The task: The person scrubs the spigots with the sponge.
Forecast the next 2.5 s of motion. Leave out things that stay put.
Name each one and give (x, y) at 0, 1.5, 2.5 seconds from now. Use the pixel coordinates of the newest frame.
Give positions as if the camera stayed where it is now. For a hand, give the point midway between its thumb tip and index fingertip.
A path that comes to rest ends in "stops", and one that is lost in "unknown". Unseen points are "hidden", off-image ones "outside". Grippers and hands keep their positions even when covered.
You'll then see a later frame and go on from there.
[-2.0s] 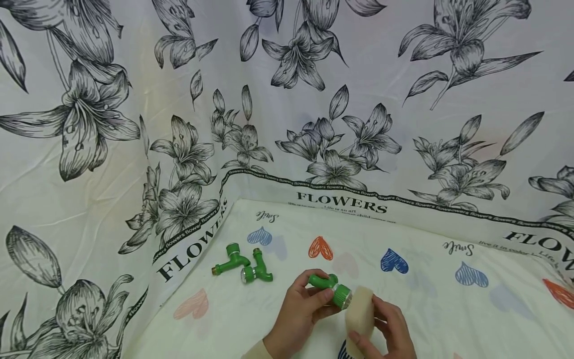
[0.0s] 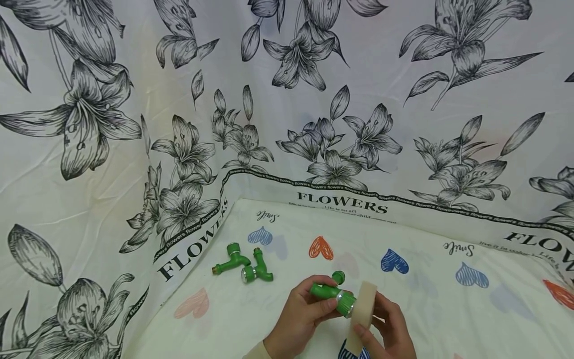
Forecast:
green plastic spigot: (335, 294) (328, 289) (289, 249)
beige sponge: (361, 317) (348, 319) (361, 320)
left hand: (332, 294) (327, 286) (288, 255)
right hand: (356, 307) (343, 322) (355, 320)

